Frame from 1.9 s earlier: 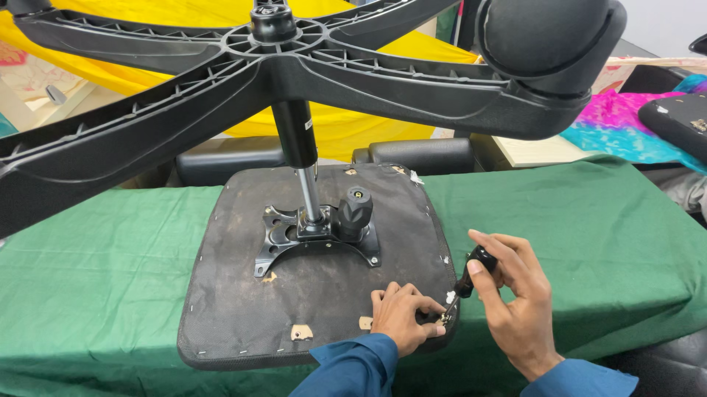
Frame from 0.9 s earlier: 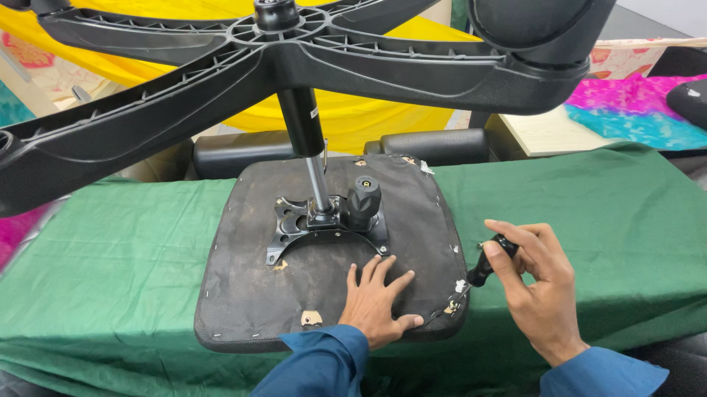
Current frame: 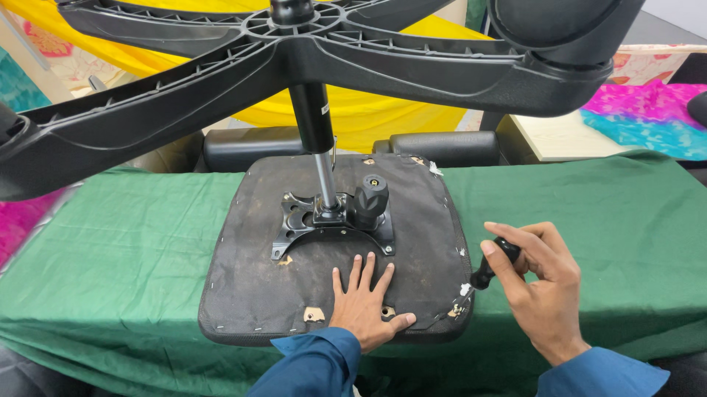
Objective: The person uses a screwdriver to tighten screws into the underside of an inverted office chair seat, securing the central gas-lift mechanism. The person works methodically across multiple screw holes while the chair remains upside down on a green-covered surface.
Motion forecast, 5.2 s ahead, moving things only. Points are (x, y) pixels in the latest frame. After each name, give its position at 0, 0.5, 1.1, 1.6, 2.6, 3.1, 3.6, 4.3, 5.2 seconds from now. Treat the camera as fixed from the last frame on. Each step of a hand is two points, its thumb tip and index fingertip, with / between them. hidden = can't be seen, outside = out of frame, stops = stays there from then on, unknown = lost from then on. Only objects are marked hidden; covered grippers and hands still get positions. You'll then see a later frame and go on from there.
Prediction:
right hand: (488, 248)/(489, 223) (487, 245)/(482, 226) (492, 252)/(487, 224) (492, 245)/(490, 227) (490, 242)/(490, 220) (491, 244)/(494, 227) (503, 252)/(502, 225) (503, 249)/(503, 227) (504, 252)/(493, 222)

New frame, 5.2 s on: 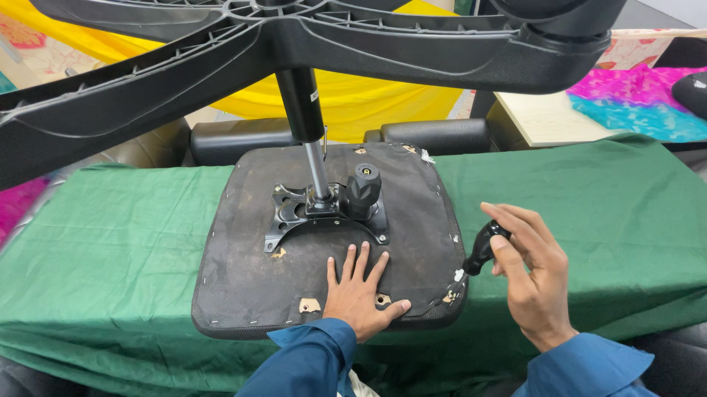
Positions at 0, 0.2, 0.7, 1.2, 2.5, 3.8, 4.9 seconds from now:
right hand: (498, 240)/(487, 211) (495, 239)/(491, 206) (513, 241)/(500, 205) (500, 229)/(489, 210) (492, 223)/(480, 200) (495, 236)/(486, 202) (500, 236)/(495, 210)

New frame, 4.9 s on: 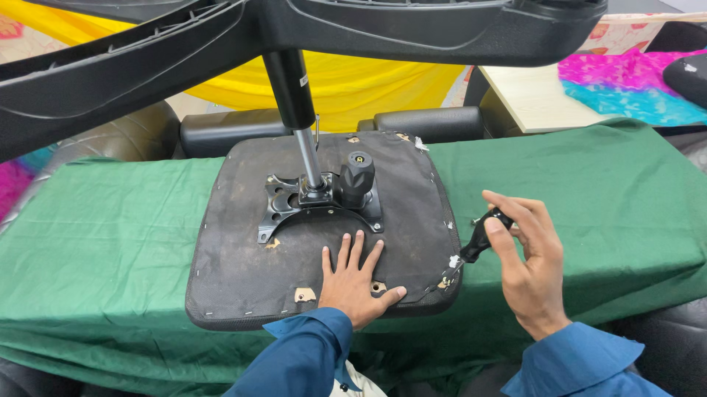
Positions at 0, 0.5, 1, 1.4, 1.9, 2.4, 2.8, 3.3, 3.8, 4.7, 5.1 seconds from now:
right hand: (494, 222)/(488, 196) (478, 221)/(479, 202) (475, 221)/(481, 193) (501, 225)/(487, 191) (484, 217)/(482, 195) (476, 220)/(481, 202) (505, 222)/(491, 187) (496, 221)/(484, 192) (474, 218)/(479, 198) (496, 222)/(487, 192) (474, 221)/(478, 200)

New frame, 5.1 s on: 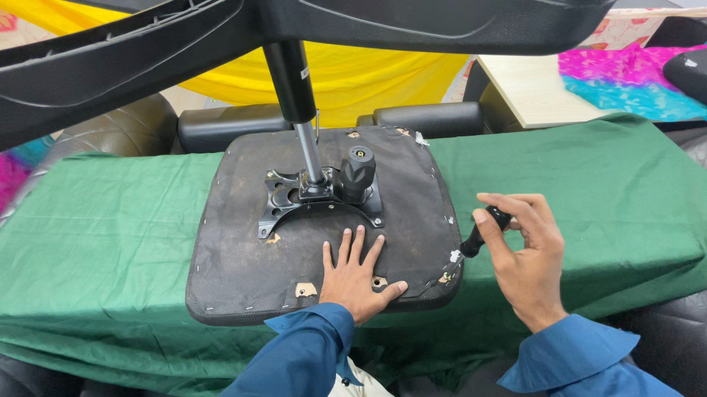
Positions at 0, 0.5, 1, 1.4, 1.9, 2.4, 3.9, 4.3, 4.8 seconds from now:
right hand: (478, 216)/(482, 196) (489, 214)/(485, 184) (494, 214)/(488, 184) (490, 210)/(479, 193) (476, 214)/(477, 196) (475, 212)/(478, 192) (499, 221)/(488, 185) (489, 213)/(481, 192) (488, 214)/(486, 198)

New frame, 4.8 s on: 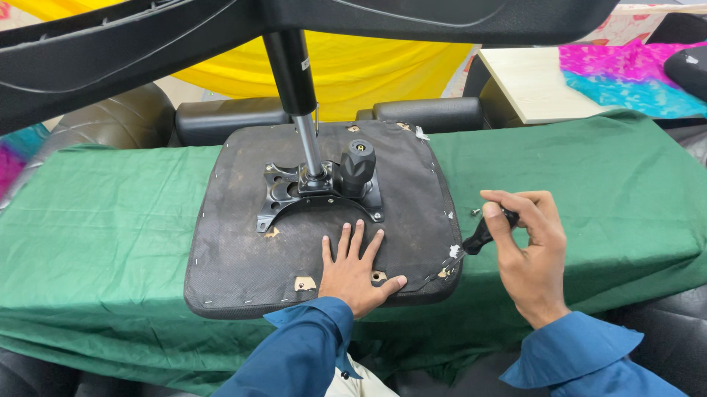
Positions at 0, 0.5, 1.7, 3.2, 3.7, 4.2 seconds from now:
black-handled screwdriver: (474, 244) (471, 241) (470, 237) (477, 238) (449, 196) (422, 212)
right hand: (489, 209)/(487, 193) (484, 211)/(486, 191) (492, 209)/(493, 178) (483, 202)/(502, 185) (455, 203)/(478, 200) (427, 227)/(438, 227)

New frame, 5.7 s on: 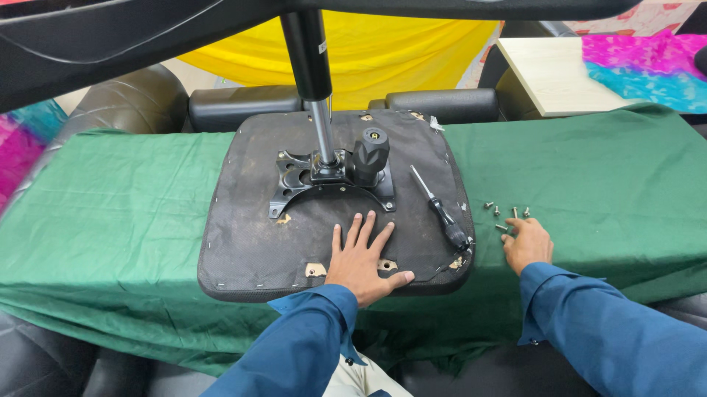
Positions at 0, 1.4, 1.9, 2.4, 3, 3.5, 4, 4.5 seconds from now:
black-handled screwdriver: (437, 208) (437, 208) (436, 207) (454, 191) (420, 221) (412, 224) (404, 231) (405, 235)
small silver screw: (502, 228) (384, 264) stops
left hand: (410, 278)/(388, 223) (391, 269)/(382, 258) (391, 268)/(382, 261) (391, 269)/(383, 266) unknown
right hand: (505, 237)/(508, 222) (387, 259)/(393, 258) (435, 232)/(450, 205) (480, 174)/(506, 156) (430, 190)/(447, 156) (416, 197)/(432, 160) (406, 207)/(414, 169) (402, 213)/(408, 180)

